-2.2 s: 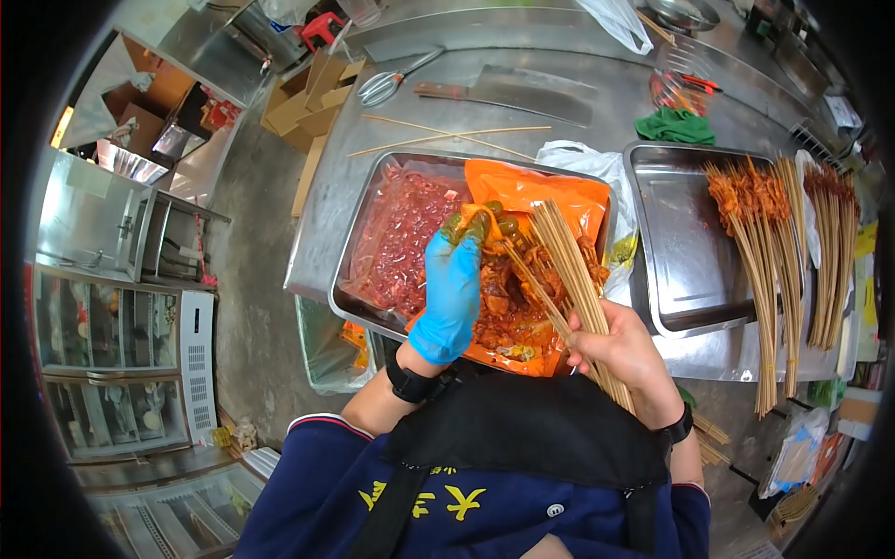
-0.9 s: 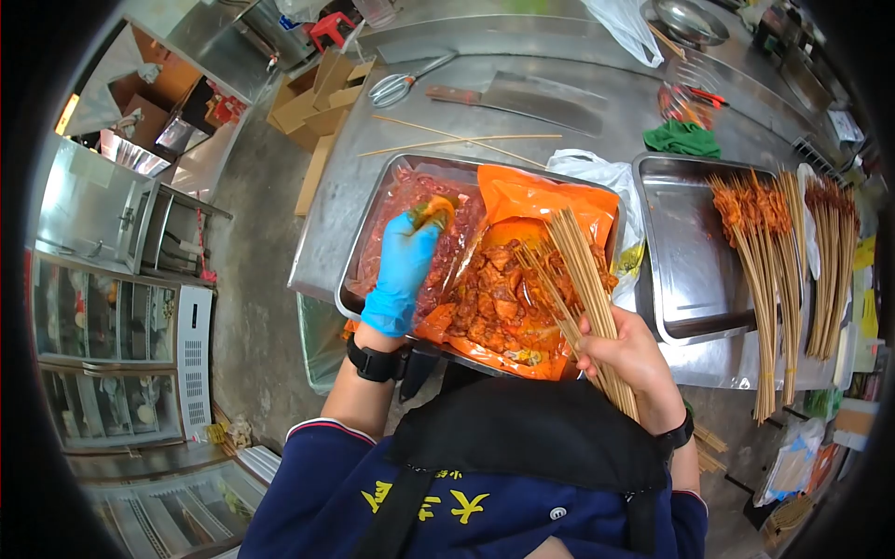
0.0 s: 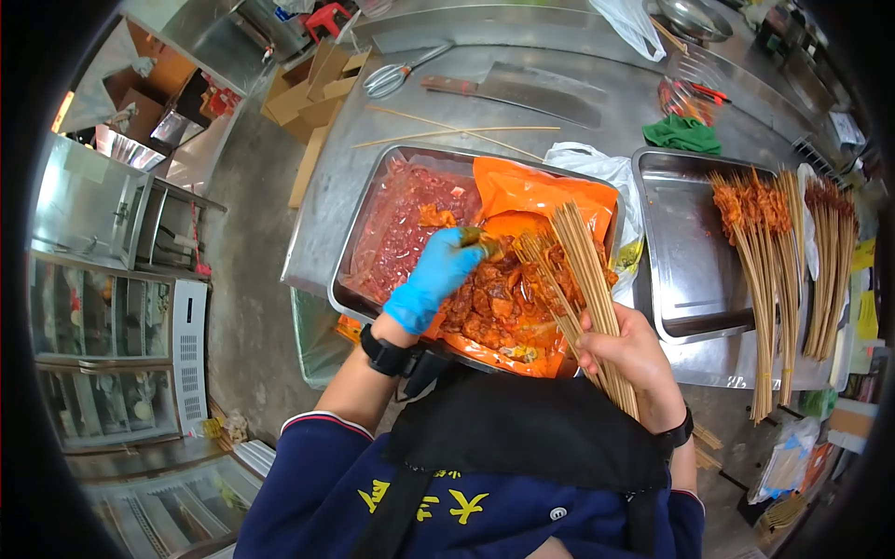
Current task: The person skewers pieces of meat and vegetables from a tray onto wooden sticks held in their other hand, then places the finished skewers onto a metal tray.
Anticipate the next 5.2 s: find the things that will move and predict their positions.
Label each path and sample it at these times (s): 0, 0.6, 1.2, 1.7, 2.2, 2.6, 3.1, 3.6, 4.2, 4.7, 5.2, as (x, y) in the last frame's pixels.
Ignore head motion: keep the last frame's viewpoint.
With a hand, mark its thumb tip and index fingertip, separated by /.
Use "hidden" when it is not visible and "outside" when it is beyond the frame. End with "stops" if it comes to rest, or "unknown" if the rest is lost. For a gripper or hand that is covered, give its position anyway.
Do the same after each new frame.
orange marinated meat piece: (487, 245) (507, 238) (493, 235) (499, 238) (505, 238) (508, 233) (513, 231) (491, 212) (517, 234) stops
left hand: (489, 251)/(494, 242) (495, 235)/(509, 219) (487, 240)/(501, 224) (483, 231)/(498, 224) (484, 228)/(501, 216) (492, 227)/(505, 215) (493, 225)/(506, 212) (472, 211)/(486, 188) (502, 233)/(512, 217) (505, 226)/(520, 216) (512, 239)/(524, 218)

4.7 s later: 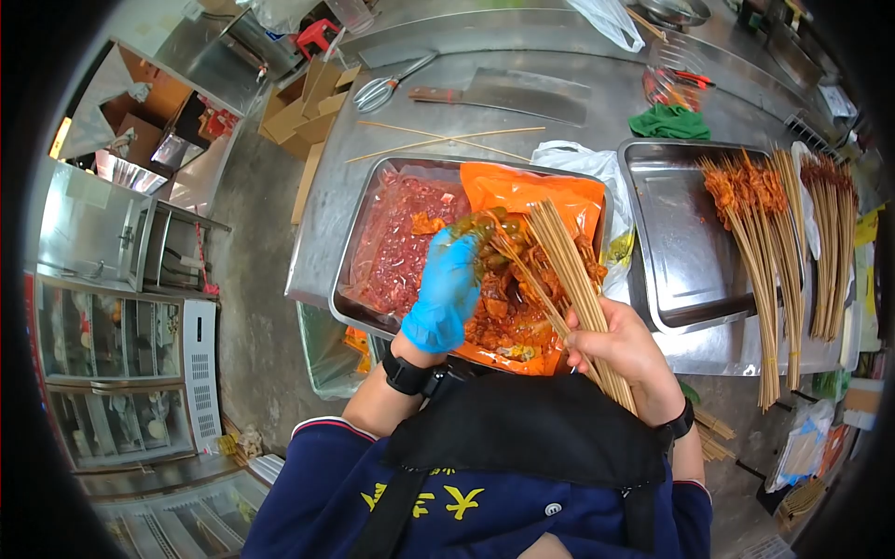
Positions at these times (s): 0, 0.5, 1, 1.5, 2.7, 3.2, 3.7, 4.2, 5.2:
left hand: (488, 227)/(503, 217) (493, 240)/(505, 218) (485, 228)/(501, 221) (490, 238)/(503, 216) (496, 239)/(501, 210) (512, 258)/(528, 252) (503, 263)/(515, 255) (492, 279)/(487, 261) (440, 250)/(452, 233)
right hand: (570, 339)/(572, 326) (573, 337)/(574, 325) (575, 337)/(575, 326) (577, 336)/(576, 324) (582, 334)/(569, 317) (565, 332)/(551, 319) (566, 328)/(566, 319) (580, 320)/(580, 311) (573, 327)/(573, 316)

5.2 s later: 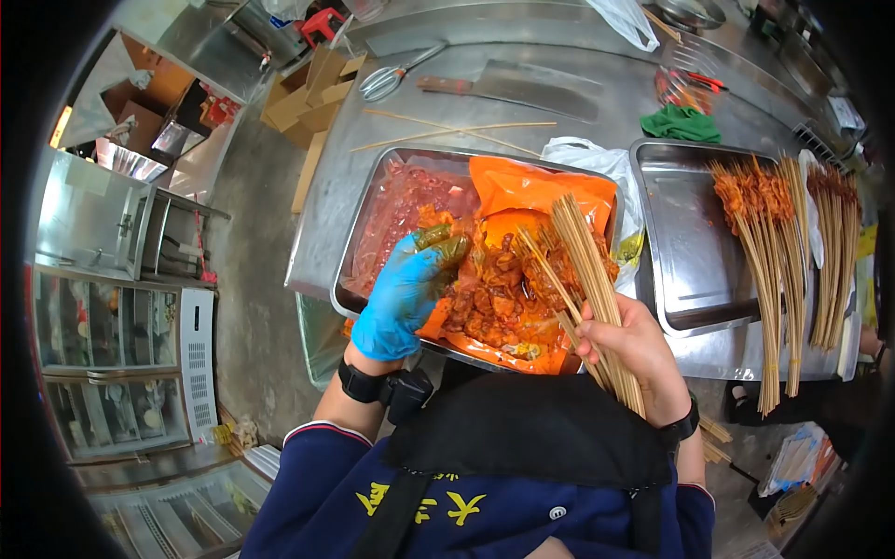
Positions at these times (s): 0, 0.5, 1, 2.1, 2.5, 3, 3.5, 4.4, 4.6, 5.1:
orange marinated meat piece: (460, 235) (492, 210) (507, 239) (496, 229) (509, 240) (513, 251) (520, 252) (565, 291) (559, 279) hidden
left hand: (451, 245)/(463, 227) (477, 220)/(492, 200) (507, 263)/(516, 225) (489, 241)/(494, 217) (498, 241)/(504, 222) (502, 239)/(517, 224) (485, 231)/(505, 219) (545, 286)/(559, 265) (539, 273)/(551, 252) (544, 258)/(547, 230)

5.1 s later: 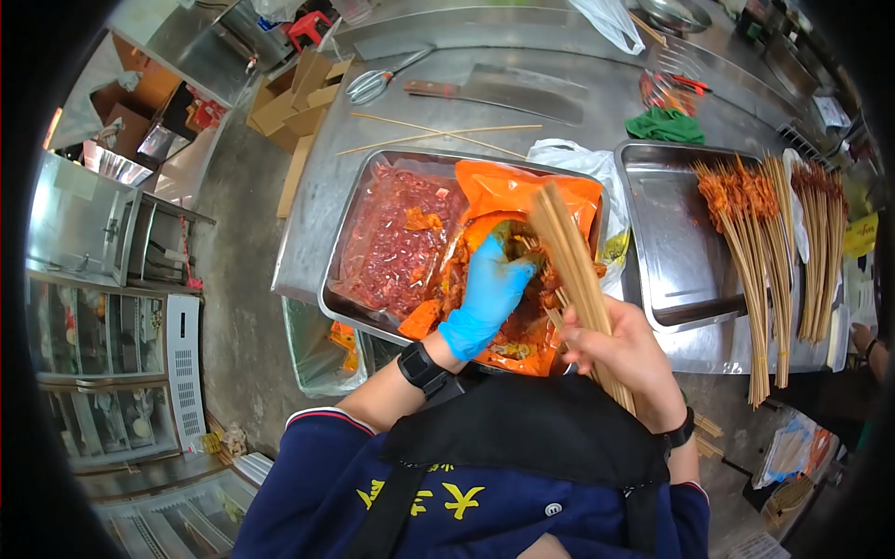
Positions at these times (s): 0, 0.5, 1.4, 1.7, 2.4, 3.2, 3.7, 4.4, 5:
orange marinated meat piece: hidden hidden hidden hidden hidden (459, 242) (464, 264) (461, 229) (481, 230)
left hand: (532, 257)/(535, 230) (510, 255)/(525, 249) (481, 319)/(477, 300) (458, 275)/(469, 266) (476, 294)/(484, 279) (431, 236)/(438, 217) (458, 285)/(465, 270) (434, 222)/(451, 209) (475, 227)/(482, 211)
right hand: (582, 325)/(575, 311) (563, 328)/(549, 318) (567, 326)/(566, 318) stops

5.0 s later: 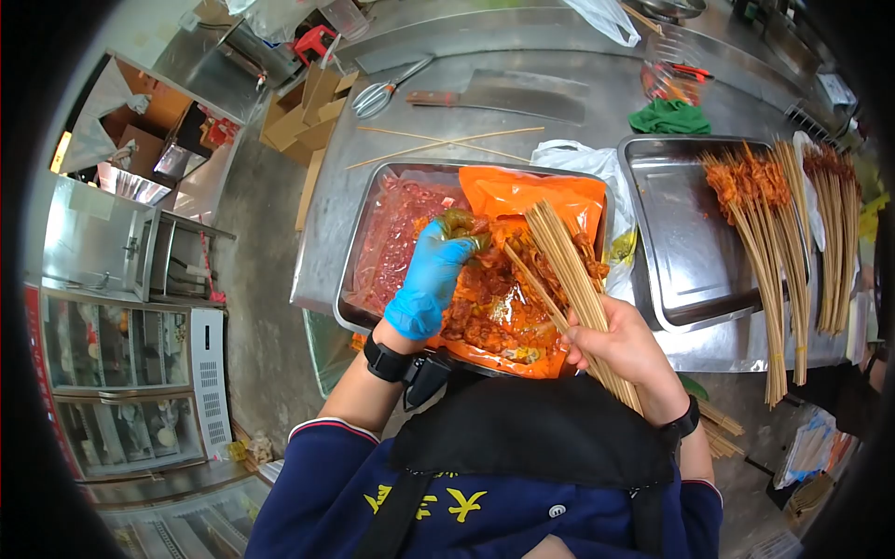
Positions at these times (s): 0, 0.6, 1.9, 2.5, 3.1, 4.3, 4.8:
orange marinated meat piece: (482, 238) (509, 242) (516, 259) (514, 256) (520, 261) (543, 279) (548, 278)
left hand: (476, 235)/(483, 219) (496, 240)/(509, 225) (506, 269)/(517, 249) (488, 236)/(498, 217) (495, 243)/(525, 234) (526, 263)/(536, 243) (533, 283)/(538, 248)

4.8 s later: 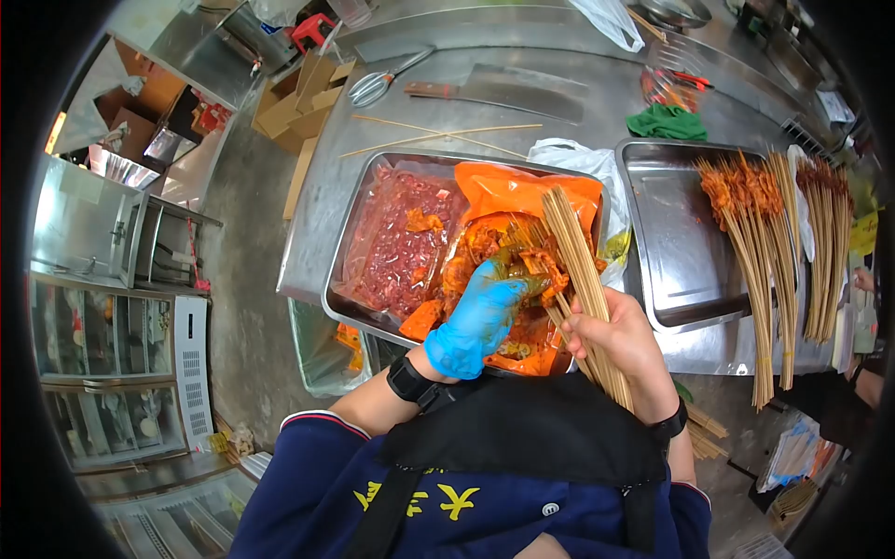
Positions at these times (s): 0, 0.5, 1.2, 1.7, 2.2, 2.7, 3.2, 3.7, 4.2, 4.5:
bundle of wooden skewers: (589, 289) (582, 291) (580, 290) (566, 296) (568, 294) (570, 297) (582, 293) stops
orange marinated meat piece: hidden hidden hidden hidden hidden hidden hidden (448, 262) (456, 249) (486, 246)
left hand: (531, 278)/(536, 243) (521, 261)/(532, 261) (540, 248)/(539, 247) (514, 265)/(531, 253) (515, 262)/(533, 257) (507, 264)/(521, 255) (445, 286)/(448, 274) (459, 271)/(455, 267) (449, 255)/(459, 242) (450, 233)/(465, 222)
right hand: (572, 319)/(572, 310) (567, 322)/(567, 312) (568, 329)/(556, 314) (560, 325)/(548, 319) (554, 334)/(552, 318) (561, 330)/(557, 320) stops

